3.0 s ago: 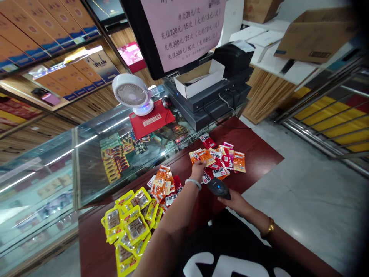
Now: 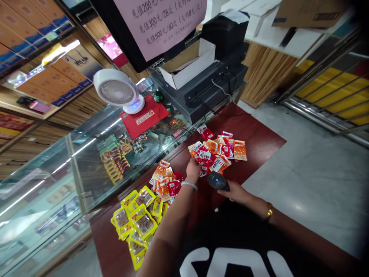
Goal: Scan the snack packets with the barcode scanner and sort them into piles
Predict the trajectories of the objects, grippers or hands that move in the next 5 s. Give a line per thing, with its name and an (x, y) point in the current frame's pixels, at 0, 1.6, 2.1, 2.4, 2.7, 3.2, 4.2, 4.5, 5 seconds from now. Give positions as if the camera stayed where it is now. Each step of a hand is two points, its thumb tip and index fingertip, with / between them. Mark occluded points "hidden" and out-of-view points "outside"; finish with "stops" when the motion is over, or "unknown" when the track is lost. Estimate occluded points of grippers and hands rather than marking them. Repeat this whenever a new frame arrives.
dark handheld barcode scanner: (217, 182) (214, 179) (200, 178) (205, 185) (215, 185) (216, 185) (215, 188) (216, 186) (205, 191)
red snack packet: (204, 158) (177, 168) stops
orange snack packet: hidden hidden (189, 177) (173, 184) (176, 180) (176, 180) hidden hidden hidden
red snack packet: hidden hidden hidden (202, 169) (203, 169) (194, 176) (181, 181) hidden hidden
red snack packet: hidden hidden hidden hidden hidden (208, 171) (209, 171) (205, 171) (192, 176)
right hand: (217, 191)/(216, 184) (215, 189)/(212, 180) (202, 188)/(199, 181) (207, 196)/(203, 186) (216, 196)/(213, 187) (218, 195)/(214, 185) (217, 200)/(215, 192) (218, 197)/(215, 188) (209, 203)/(205, 194)

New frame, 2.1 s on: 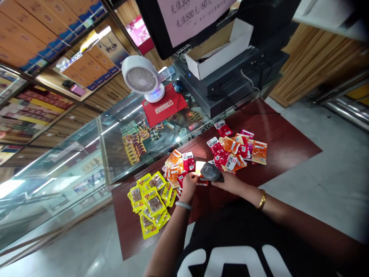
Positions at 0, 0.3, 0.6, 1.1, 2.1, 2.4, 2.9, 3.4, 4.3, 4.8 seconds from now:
dark handheld barcode scanner: (212, 173) (215, 181) (226, 183) (227, 183) (225, 186) (227, 184) (215, 187) (226, 177) (221, 174) (232, 183)
orange snack packet: (200, 171) (184, 174) (187, 171) (187, 171) hidden hidden hidden hidden hidden hidden
red snack packet: hidden (215, 166) (215, 166) (205, 171) (191, 173) hidden hidden hidden hidden hidden
red snack packet: hidden hidden hidden (220, 168) (221, 168) (217, 167) (203, 170) (188, 157) hidden hidden
red snack packet: (215, 146) (215, 146) (215, 146) (215, 146) (215, 146) (215, 146) (215, 146) (214, 146) (201, 165) (197, 166)
left hand: (199, 175)/(198, 180) (183, 176)/(180, 173) (213, 168)/(208, 160) (203, 174)/(198, 169) (218, 172)/(217, 163) (212, 170)/(210, 167) (194, 173)/(194, 170) (212, 152)/(206, 145) (199, 164)/(192, 158) (229, 163)/(221, 160)
right hand: (212, 183)/(210, 176) (216, 192)/(213, 182) (226, 194)/(223, 185) (227, 193)/(225, 183) (226, 198)/(224, 190) (228, 196)/(225, 186) (218, 199)/(214, 189) (225, 188)/(222, 179) (221, 185)/(218, 175) (231, 194)/(230, 186)

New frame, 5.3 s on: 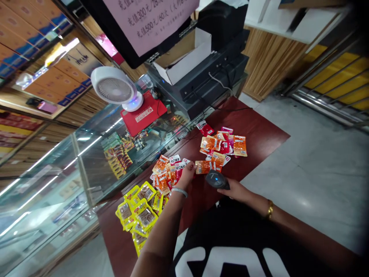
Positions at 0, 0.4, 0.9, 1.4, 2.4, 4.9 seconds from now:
dark handheld barcode scanner: (217, 181) (208, 184) (220, 183) (214, 176) (217, 176) (208, 184)
orange snack packet: (203, 167) (184, 179) (187, 181) hidden hidden hidden
orange snack packet: (218, 161) (218, 161) (217, 160) (210, 167) (197, 182) hidden
orange snack packet: (209, 143) (209, 143) (209, 143) (209, 143) (211, 142) (191, 179)
left hand: (197, 166)/(195, 169) (177, 177)/(176, 178) (214, 165)/(207, 160) unknown
right hand: (217, 191)/(214, 182) (211, 196)/(208, 187) (220, 194)/(218, 185) (214, 186)/(213, 179) (217, 187)/(216, 178) (211, 195)/(210, 187)

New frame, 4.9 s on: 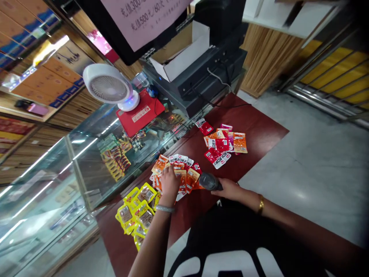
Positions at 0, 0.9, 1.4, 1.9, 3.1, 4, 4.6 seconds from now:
dark handheld barcode scanner: (210, 182) (215, 181) (220, 175) (224, 169) (216, 174) (214, 168) (212, 167)
red snack packet: (214, 158) (206, 165) (187, 177) hidden hidden hidden hidden
red snack packet: (219, 144) (219, 144) (219, 144) (220, 143) (198, 173) (198, 173) hidden
orange snack packet: hidden hidden hidden hidden (215, 138) (200, 161) (192, 174)
red snack packet: hidden hidden hidden hidden hidden (224, 139) (197, 161)
left hand: (181, 175)/(176, 166) (199, 162)/(200, 163) (179, 171)/(180, 168) (214, 147)/(211, 137) (198, 154)/(194, 148) (198, 168)/(193, 160) (194, 151)/(190, 149)

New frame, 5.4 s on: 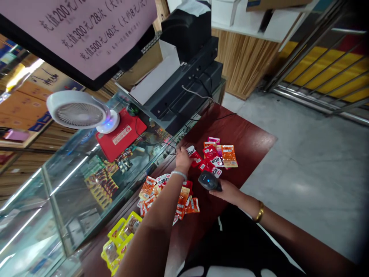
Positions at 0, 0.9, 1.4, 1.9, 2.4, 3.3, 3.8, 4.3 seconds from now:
dark handheld barcode scanner: (210, 182) (202, 201) (215, 195) (202, 198) (202, 199) (211, 188) (207, 189) (219, 172)
red snack packet: (194, 156) (176, 198) hidden hidden hidden hidden hidden hidden
red snack packet: (210, 168) (210, 168) (207, 171) (193, 176) (180, 192) hidden hidden hidden
red snack packet: hidden (208, 162) (208, 162) (208, 162) (208, 162) (198, 170) (183, 175) (182, 173)
left hand: (195, 158)/(185, 149) (168, 188)/(161, 180) (203, 174)/(202, 166) (188, 182)/(189, 178) (172, 190)/(167, 183) (197, 168)/(196, 166) (185, 178)/(183, 177) (210, 153)/(204, 151)
right hand: (210, 193)/(208, 184) (205, 215)/(202, 203) (216, 209)/(214, 198) (205, 212)/(202, 201) (204, 214)/(201, 202) (212, 200)/(210, 190) (208, 202)/(205, 191) (218, 183)/(217, 176)

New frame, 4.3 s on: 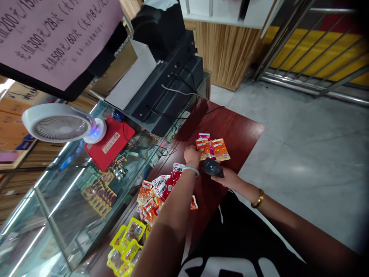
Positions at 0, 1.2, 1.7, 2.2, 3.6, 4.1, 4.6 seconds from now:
dark handheld barcode scanner: (212, 168) (214, 180) (214, 175) (216, 176) hidden (232, 170) (226, 170)
orange snack packet: (203, 148) (182, 173) (182, 173) (182, 173) hidden hidden hidden
magenta snack packet: (212, 150) (208, 152) (208, 153) (207, 154) (188, 175) (188, 175) hidden
orange snack packet: (220, 150) (220, 150) (220, 150) (220, 150) (220, 150) (221, 146) (210, 154)
left hand: (202, 150)/(196, 149) (207, 154)/(201, 153) (202, 153)/(199, 153) (205, 160)/(202, 158) (215, 155)/(214, 159) (224, 152)/(211, 145) (206, 156)/(205, 158)
right hand: (211, 178)/(210, 172) (214, 190)/(212, 182) (214, 185)/(213, 178) (215, 186)/(214, 180) unknown

